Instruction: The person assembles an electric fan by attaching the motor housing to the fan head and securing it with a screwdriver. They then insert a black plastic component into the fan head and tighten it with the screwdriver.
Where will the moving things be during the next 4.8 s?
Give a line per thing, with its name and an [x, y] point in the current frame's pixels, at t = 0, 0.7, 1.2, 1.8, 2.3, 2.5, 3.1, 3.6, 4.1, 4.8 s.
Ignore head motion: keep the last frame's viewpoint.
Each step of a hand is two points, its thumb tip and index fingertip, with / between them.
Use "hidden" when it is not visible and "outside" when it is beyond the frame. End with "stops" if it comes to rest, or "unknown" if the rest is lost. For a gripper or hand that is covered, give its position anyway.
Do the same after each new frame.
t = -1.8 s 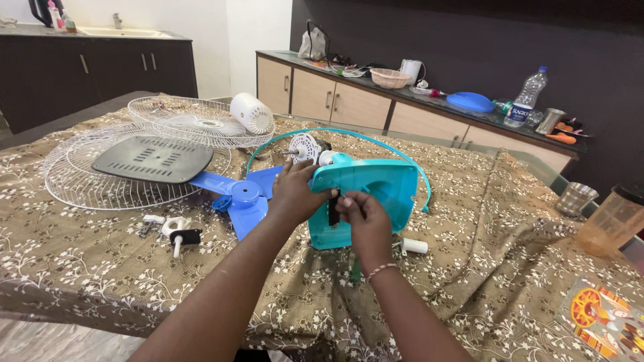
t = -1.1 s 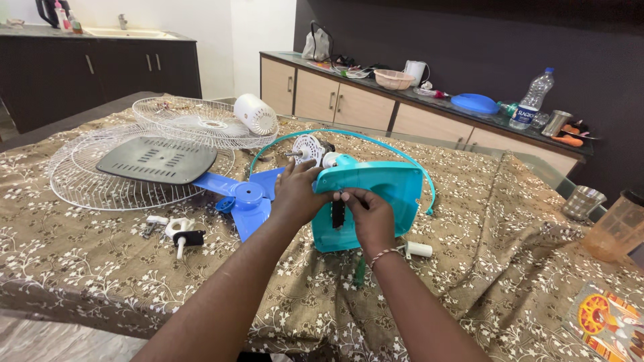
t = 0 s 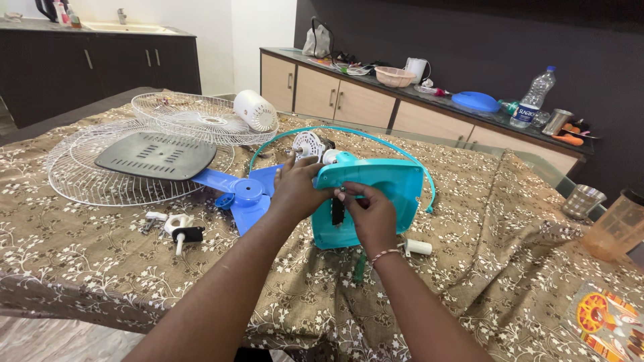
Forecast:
green screwdriver: [360, 267] [368, 260] [380, 221] [366, 220] [367, 219] [367, 219] [361, 214] [364, 213] stops
right hand: [339, 194]/[344, 186] [354, 266]/[375, 258] [375, 225]/[381, 214] [362, 227]/[369, 214] [363, 224]/[369, 212] [363, 224]/[370, 209] [364, 220]/[371, 211] [363, 216]/[374, 217] [360, 214]/[374, 219] [361, 217]/[376, 211]

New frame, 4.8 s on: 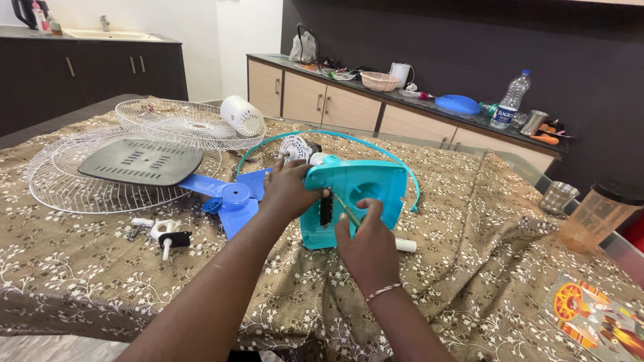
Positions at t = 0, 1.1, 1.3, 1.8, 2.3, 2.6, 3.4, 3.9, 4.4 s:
green screwdriver: [350, 214] [347, 214] [343, 212] [353, 211] [349, 206] [345, 207] [339, 208] [332, 210] [339, 214]
right hand: [347, 216]/[361, 209] [341, 214]/[360, 210] [340, 215]/[350, 217] [349, 212]/[361, 212] [347, 208]/[356, 206] [342, 206]/[355, 204] [344, 209]/[345, 212] [334, 219]/[332, 217] [349, 212]/[331, 211]

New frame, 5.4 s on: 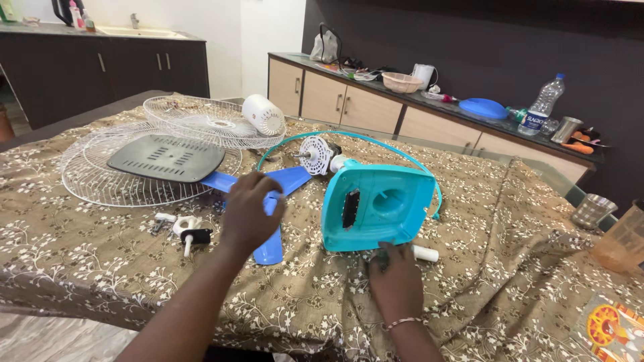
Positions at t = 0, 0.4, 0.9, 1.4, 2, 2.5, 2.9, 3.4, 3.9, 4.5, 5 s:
green screwdriver: [382, 257] [379, 260] [384, 256] [381, 260] [391, 242] stops
black plastic piece with white peg: [195, 237] [195, 237] [195, 237] [195, 237] [195, 237] [195, 237] [195, 237] [178, 231] [164, 226] [160, 198] [198, 201]
left hand: [281, 199]/[277, 194] [172, 217]/[164, 209] [178, 224]/[174, 226] [254, 210]/[248, 209] [350, 249]/[343, 237] [349, 260]/[346, 250] [309, 250]/[308, 246] [239, 228]/[238, 224] [152, 215]/[150, 214] [146, 197]/[145, 197] [149, 214]/[150, 209]
right hand: [376, 254]/[382, 242] [369, 257]/[376, 249] [374, 254]/[379, 251] [370, 252]/[371, 242] [360, 251]/[358, 242] [353, 255]/[351, 252] [344, 257]/[345, 257] stops

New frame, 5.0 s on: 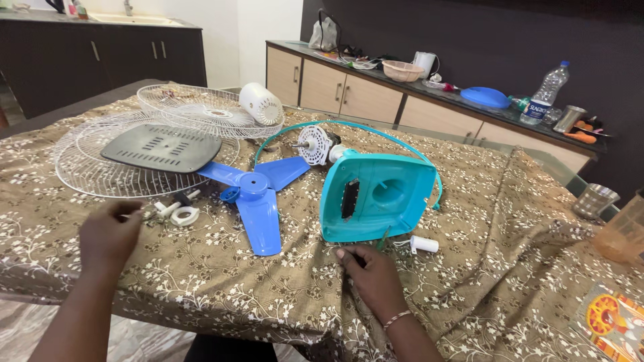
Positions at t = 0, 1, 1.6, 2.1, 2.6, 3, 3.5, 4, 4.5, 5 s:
left hand: [138, 213]/[139, 208] [236, 225]/[239, 215] [243, 214]/[234, 214] [331, 239]/[328, 236] [322, 218]/[317, 209] [338, 223]/[328, 208] [341, 226]/[327, 213] stops
right hand: [339, 253]/[339, 254] [339, 255]/[339, 258] [339, 253]/[341, 255] [338, 243]/[333, 234] [356, 239]/[356, 236] [353, 236]/[352, 233] [354, 228]/[352, 225] stops

